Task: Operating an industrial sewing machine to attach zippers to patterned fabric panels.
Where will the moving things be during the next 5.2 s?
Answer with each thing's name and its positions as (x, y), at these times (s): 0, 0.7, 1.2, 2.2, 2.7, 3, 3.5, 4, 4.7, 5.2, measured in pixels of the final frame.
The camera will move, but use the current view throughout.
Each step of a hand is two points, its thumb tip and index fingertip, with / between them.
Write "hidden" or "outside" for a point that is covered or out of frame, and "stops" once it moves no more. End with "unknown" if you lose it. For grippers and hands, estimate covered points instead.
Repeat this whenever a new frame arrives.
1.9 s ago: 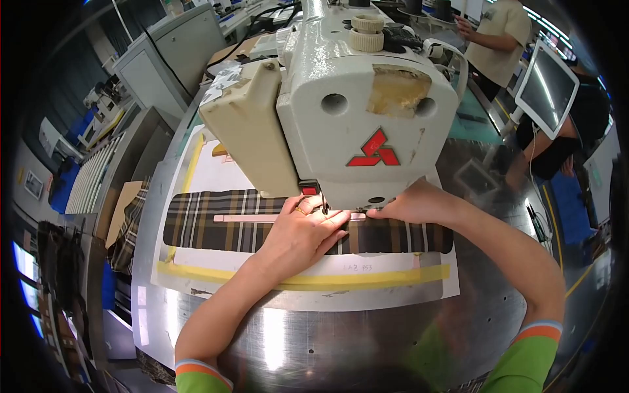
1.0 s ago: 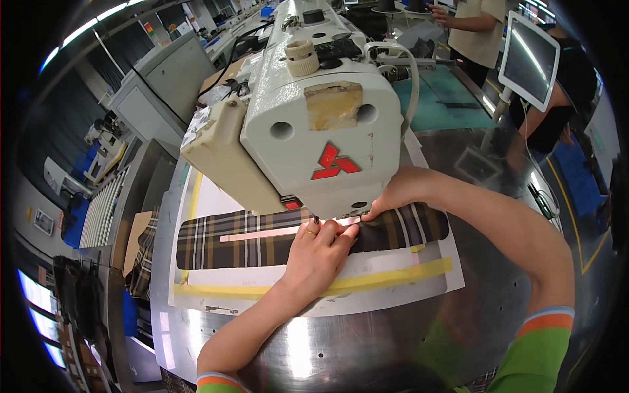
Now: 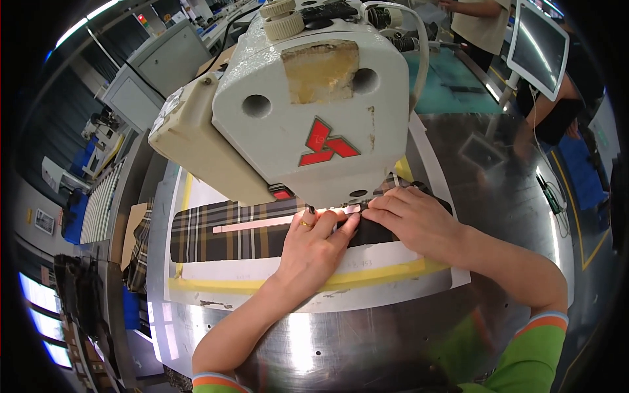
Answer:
plaid fabric panel with slit: (292, 226) (293, 225) (293, 221) (287, 223) (287, 220) (290, 223) (291, 225) (290, 223) (291, 221) (313, 224)
left hand: (347, 237)/(355, 219) (345, 236)/(355, 217) (345, 220)/(345, 206) (337, 235)/(345, 221) (339, 231)/(349, 216) (341, 232)/(348, 218) (339, 234)/(348, 221) (335, 234)/(346, 221) (324, 234)/(334, 222) (200, 262)/(196, 243)
right hand: (392, 228)/(368, 211) (395, 221)/(370, 206) (394, 225)/(370, 209) (382, 206)/(379, 193) (409, 207)/(400, 189) (415, 224)/(387, 212) (420, 221)/(390, 213) (416, 220)/(390, 212) (448, 199)/(446, 172) (460, 184)/(464, 160)

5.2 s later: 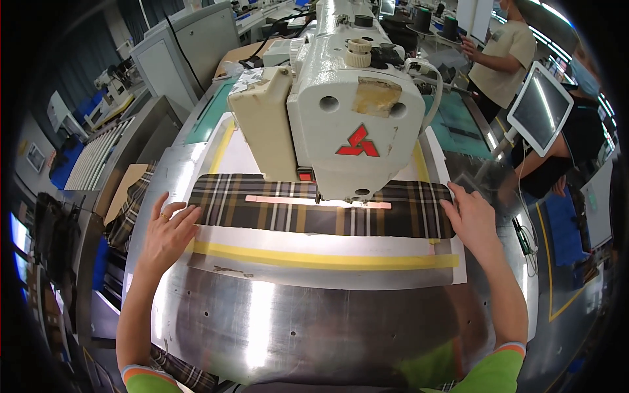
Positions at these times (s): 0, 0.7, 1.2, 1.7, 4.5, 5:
plaid fabric panel with slit: (319, 211) (396, 220) (398, 220) (435, 316) hidden hidden
left hand: (195, 229)/(198, 209) (280, 244)/(295, 232) (282, 241)/(293, 227) (309, 349)/(331, 349) (202, 337)/(207, 342) (181, 337)/(192, 333)
right hand: (446, 204)/(453, 186) (496, 215)/(500, 200) (501, 211)/(503, 209) (537, 289)/(539, 286) unknown

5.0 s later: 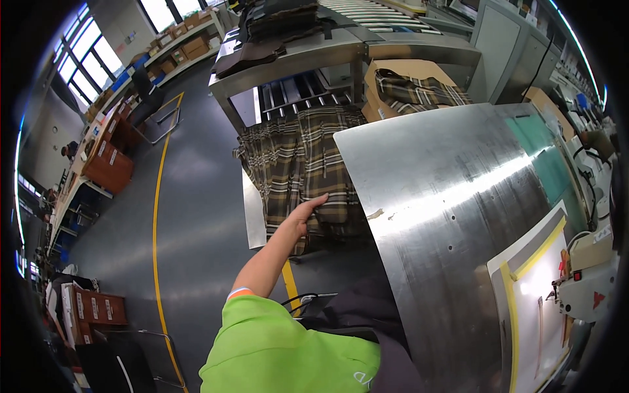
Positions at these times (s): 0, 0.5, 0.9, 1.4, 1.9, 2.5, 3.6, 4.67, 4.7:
stack of plaid fabric panels: (329, 172) (331, 82) (456, 172) (425, 300) (422, 352) (420, 351) (437, 358) stops
plaid fabric panel with slit: hidden hidden hidden hidden hidden hidden (461, 376) (519, 334) (521, 333)
left hand: (328, 193)/(335, 201) (300, 52)/(318, 55) (498, 165)/(509, 163) unknown

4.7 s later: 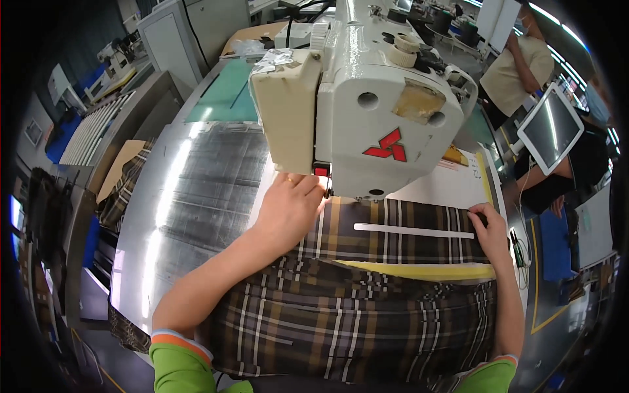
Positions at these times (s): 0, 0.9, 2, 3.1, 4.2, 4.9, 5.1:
plaid fabric panel with slit: (393, 230) (390, 216) stops
left hand: (326, 209)/(317, 196) (334, 230)/(347, 214) (345, 238)/(352, 216) (333, 225)/(351, 214) (327, 235)/(340, 221) stops
right hand: (473, 217)/(476, 212) (468, 200)/(473, 193) (472, 200)/(476, 192) (391, 223)/(372, 213) (386, 227)/(367, 215) (389, 227)/(370, 215) (391, 226)/(373, 215)

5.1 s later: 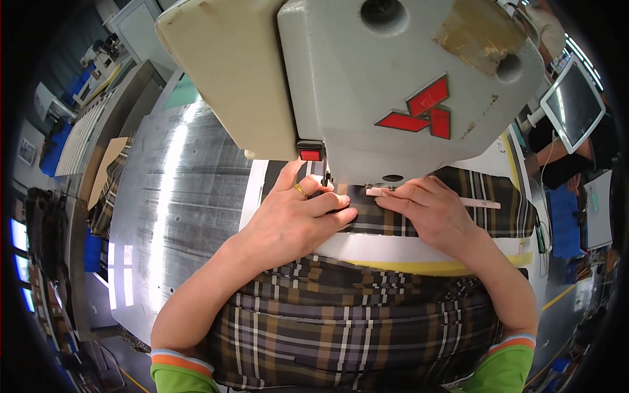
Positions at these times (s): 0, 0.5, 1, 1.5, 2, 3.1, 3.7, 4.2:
plaid fabric panel with slit: (408, 201) (416, 196) (427, 192) (351, 193) (294, 190) stops
left hand: (333, 223)/(348, 214) (325, 218)/(342, 205) (294, 231)/(305, 212) (236, 222)/(258, 207) (316, 222)/(333, 205) (335, 216)/(359, 201) stops
right hand: (407, 213)/(385, 200) (410, 206)/(394, 192) (535, 207)/(538, 191) (483, 197)/(491, 188) (462, 168)/(443, 161) (395, 219)/(381, 203) (377, 190)/(372, 165) (376, 191)/(382, 179)

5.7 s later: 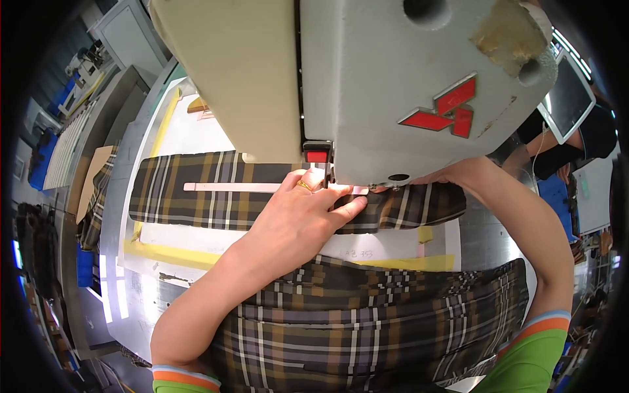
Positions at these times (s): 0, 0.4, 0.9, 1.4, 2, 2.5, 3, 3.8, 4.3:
plaid fabric panel with slit: (285, 194) (285, 194) (288, 196) (285, 193) (264, 191) (274, 192) stops
left hand: (328, 220)/(356, 201) (325, 221)/(355, 200) (320, 219)/(358, 199) (334, 213)/(342, 202) (342, 212)/(347, 194) (343, 209)/(350, 190) (337, 219)/(345, 203) (331, 216)/(345, 200) (328, 217)/(342, 202)
right hand: (378, 186)/(372, 167) (367, 190)/(366, 176) (365, 193)/(375, 178) (386, 218)/(372, 205) (404, 206)/(388, 194) (393, 214)/(377, 200) (393, 217)/(375, 199) (394, 218)/(372, 203) (394, 221)/(371, 207)

